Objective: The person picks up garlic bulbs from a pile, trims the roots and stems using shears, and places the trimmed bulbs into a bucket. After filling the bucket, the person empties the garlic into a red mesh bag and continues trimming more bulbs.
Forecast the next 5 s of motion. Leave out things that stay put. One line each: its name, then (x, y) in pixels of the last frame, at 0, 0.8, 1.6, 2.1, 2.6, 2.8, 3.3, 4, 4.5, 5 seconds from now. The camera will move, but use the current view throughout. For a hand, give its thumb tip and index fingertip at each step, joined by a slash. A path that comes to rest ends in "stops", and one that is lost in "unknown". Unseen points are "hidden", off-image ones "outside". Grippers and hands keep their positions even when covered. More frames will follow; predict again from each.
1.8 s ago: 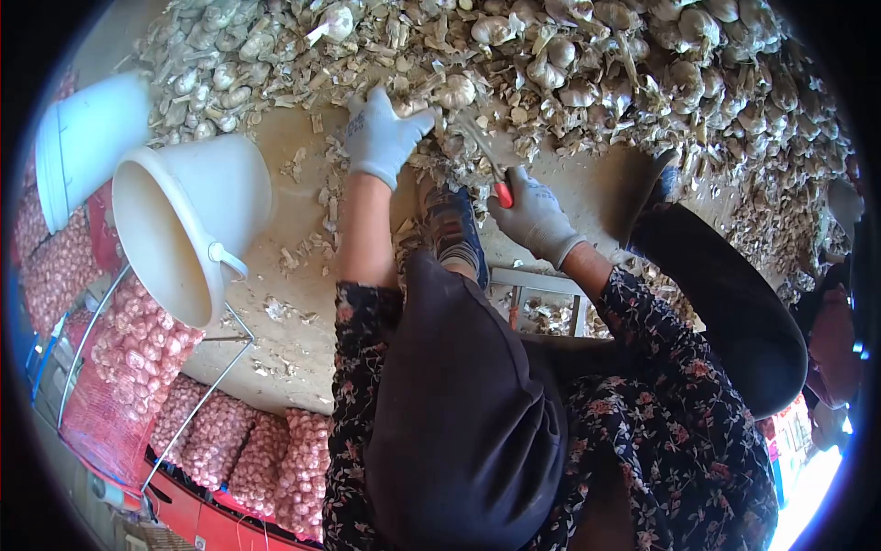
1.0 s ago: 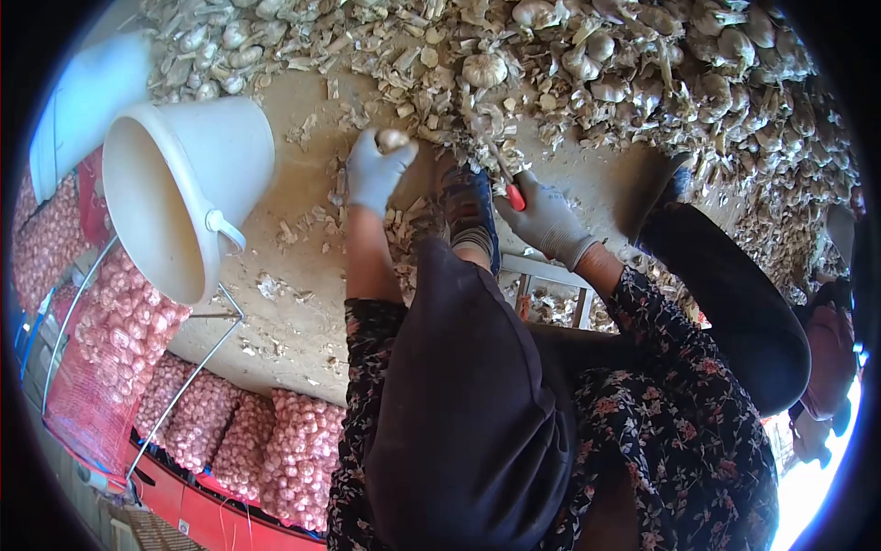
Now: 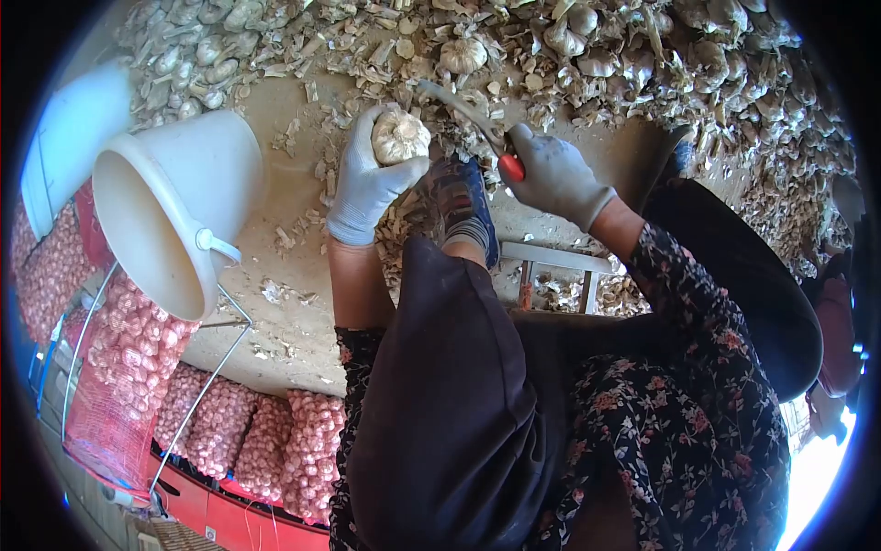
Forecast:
red-handled shears: (497, 143) (534, 155) (527, 123) (551, 138) (515, 129) (503, 134) (527, 150) (589, 159) (678, 191) (665, 219)
garlic bulb: (399, 136) (138, 269) hidden hidden hidden hidden hidden hidden hidden hidden
garlic bulb: hidden hidden hidden (473, 97) (420, 95) (422, 103) (204, 201) hidden hidden hidden
garlic bulb: (463, 55) (463, 55) (463, 55) (463, 55) (463, 55) (463, 55) (463, 55) (439, 57) hidden hidden
left hand: (425, 163)/(399, 114) (183, 218)/(181, 219) (473, 125)/(435, 97) (469, 111)/(465, 77) (449, 122)/(414, 64) (450, 128)/(412, 73) (238, 172)/(190, 168) (454, 81)/(445, 50) (590, 82)/(574, 61) (757, 177)/(743, 161)
right hand: (501, 170)/(516, 146) (530, 170)/(545, 166) (548, 146)/(558, 122) (553, 162)/(560, 154) (525, 157)/(546, 129) (511, 162)/(532, 132) (531, 165)/(543, 162) (586, 187)/(579, 180) (659, 223)/(649, 215) (652, 237)/(636, 239)

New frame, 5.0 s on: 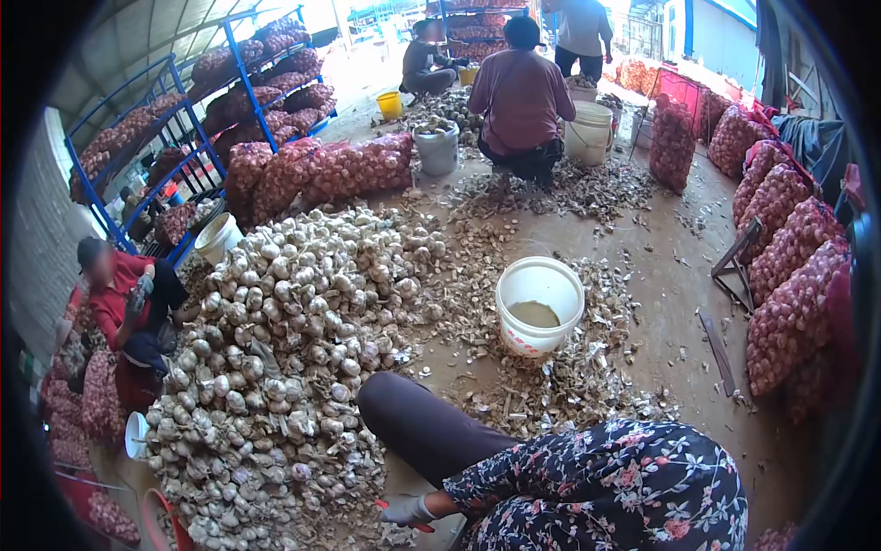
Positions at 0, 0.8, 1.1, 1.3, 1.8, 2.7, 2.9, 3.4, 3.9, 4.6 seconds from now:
red-handled shears: (377, 504) (354, 496) (331, 528) (327, 537) (328, 550) (320, 539) (318, 543) (330, 542) (355, 544) (351, 549)
left hand: (312, 493)/(312, 496) outside outside outside outside outside outside outside outside outside
right hand: (379, 517)/(390, 518) (347, 518)/(351, 522) (334, 548)/outside outside outside/(327, 544) (328, 542)/(319, 532) (327, 543)/(313, 532) (339, 542)/(328, 531) (362, 546)/(355, 535) outside/(350, 539)

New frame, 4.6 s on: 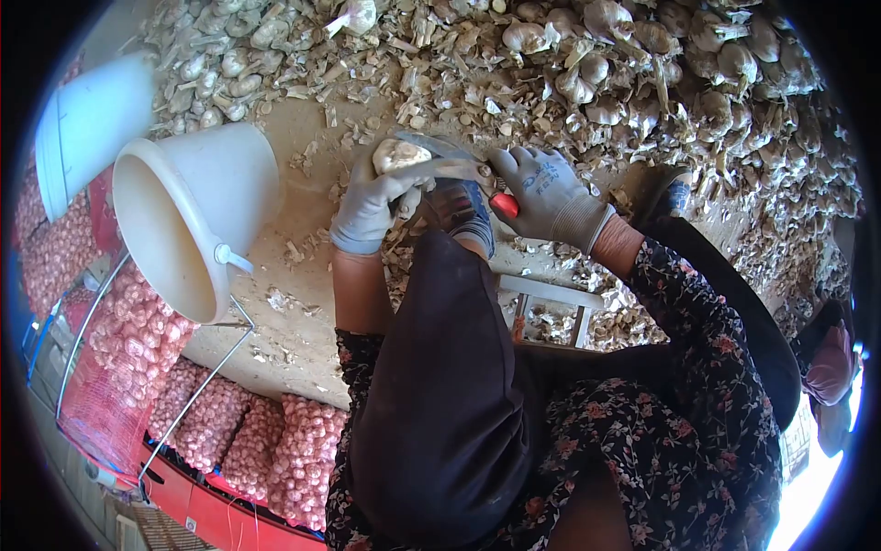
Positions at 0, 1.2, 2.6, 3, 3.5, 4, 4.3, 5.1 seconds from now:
red-handled shears: (483, 172) (436, 60) (462, 123) (470, 142) (459, 143) (463, 168) (505, 162) (569, 151)
white garlic bulb: (358, 14) (358, 14) (366, 99) (383, 114) (387, 126) (374, 121) (177, 222) hidden
left hand: (413, 173)/(421, 150) (409, 129)/(370, 92) (401, 114)/(366, 78) (408, 128)/(385, 99) (415, 141)/(392, 110) (378, 131)/(365, 104) (207, 183)/(188, 194) (481, 49)/(471, 35)
right hand: (496, 199)/(507, 164) (421, 132)/(414, 140) (492, 161)/(508, 118) (491, 181)/(505, 158) (487, 179)/(500, 149) (467, 213)/(483, 192) (502, 202)/(514, 214) (557, 182)/(566, 185)

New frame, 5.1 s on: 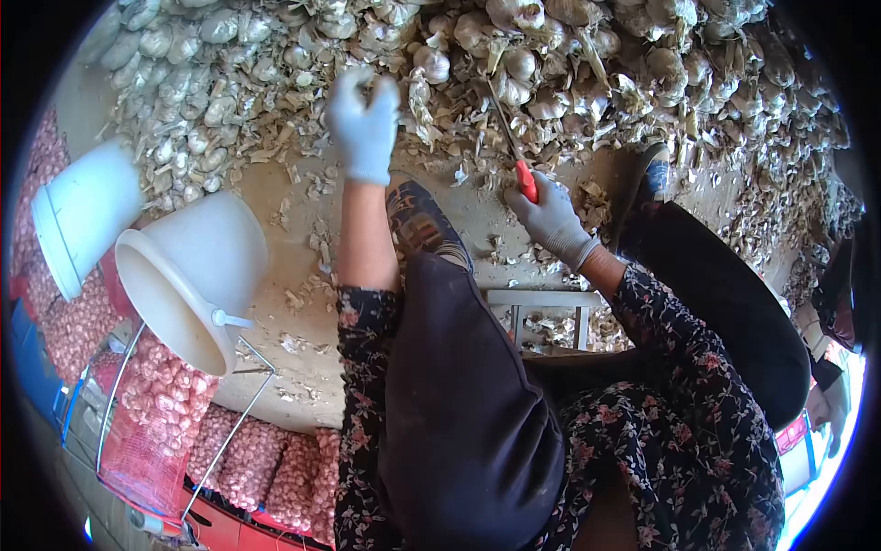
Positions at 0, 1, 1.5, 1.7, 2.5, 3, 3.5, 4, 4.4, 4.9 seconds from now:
red-handled shears: (518, 157) (447, 162) (458, 179) (441, 176) (426, 190) (431, 215) (422, 218) (480, 193) (458, 139) (506, 173)
garlic bulb: (361, 83) (350, 143) (350, 160) (351, 163) (371, 172) (315, 180) (310, 183) (156, 309) hidden hidden
garlic bulb: (431, 65) (431, 65) (431, 65) (431, 65) (431, 65) (431, 65) (431, 65) (431, 65) (431, 65) (378, 117)
left hand: (398, 81)/(386, 69) (389, 158)/(373, 141) (379, 167)/(361, 146) (379, 171)/(364, 151) (389, 175)/(357, 154) (323, 185)/(315, 166) (320, 186)/(306, 170) (160, 292)/(138, 298) (343, 156)/(319, 143) (391, 130)/(367, 100)
right hand: (509, 194)/(523, 192) (475, 200)/(487, 162) (473, 212)/(487, 187) (466, 211)/(476, 177) (451, 219)/(467, 201) (442, 257)/(461, 229) (433, 261)/(453, 230) (477, 227)/(494, 220) (476, 176)/(496, 154) (511, 200)/(527, 192)

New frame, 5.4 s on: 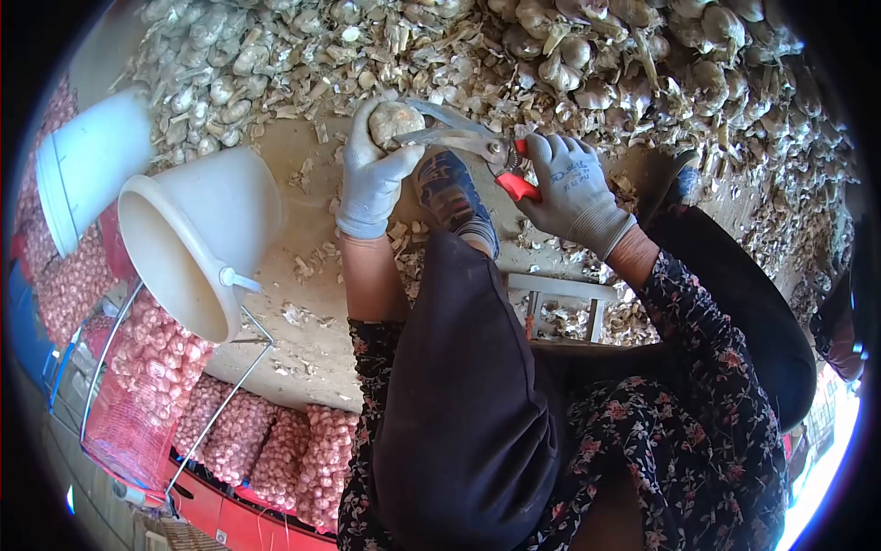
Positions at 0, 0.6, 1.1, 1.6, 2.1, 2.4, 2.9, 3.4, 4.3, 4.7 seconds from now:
red-handled shears: (494, 147) (468, 158) (480, 124) (447, 120) (465, 145) (457, 127) (421, 129) (456, 148) (474, 122) (569, 61)
garlic bulb: (395, 125) (370, 144) (135, 288) hidden hidden hidden hidden hidden hidden hidden
garlic bulb: hidden hidden hidden hidden (331, 111) (325, 110) (342, 123) (327, 129) (181, 269) hidden
left hand: (415, 149)/(393, 96) (392, 162)/(380, 120) (146, 269)/(118, 290) (350, 116)/(340, 96) (319, 142)/(287, 140) (342, 104)/(313, 110) (363, 126)/(341, 124) (328, 137)/(327, 119) (208, 238)/(172, 242) (161, 8)/(151, 19)
right hand: (521, 192)/(533, 148) (496, 193)/(511, 160) (497, 147)/(511, 130) (486, 137)/(492, 117) (498, 161)/(505, 138) (484, 156)/(495, 128) (442, 153)/(459, 135) (469, 175)/(487, 152) (495, 150)/(511, 127) (603, 112)/(605, 71)

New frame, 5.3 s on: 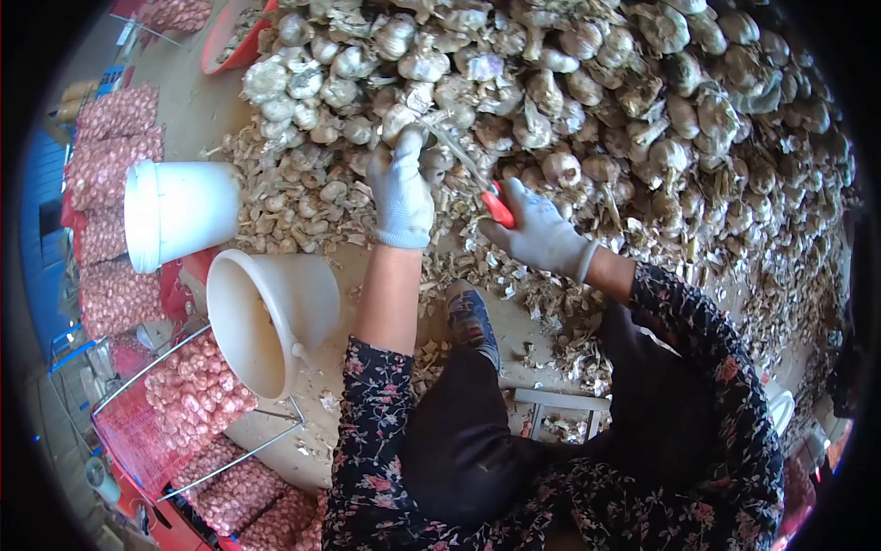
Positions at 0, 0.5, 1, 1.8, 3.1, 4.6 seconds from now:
red-handled shears: (483, 189) (504, 185) (476, 201) (518, 211) (522, 198) (541, 238)
garlic bulb: (402, 127) (400, 172) (388, 191) hidden hidden hidden
garlic bulb: hidden hidden hidden (273, 77) (417, 193) hidden
left hand: (407, 126)/(411, 123) (414, 181)/(401, 147) (419, 202)/(394, 168) (283, 90)/(249, 61) (421, 192)/(419, 175) (284, 228)/(247, 219)
right hand: (485, 226)/(507, 202) (525, 213)/(538, 186) (504, 230)/(517, 203) (530, 240)/(544, 231) (521, 228)/(540, 221) (550, 258)/(566, 244)

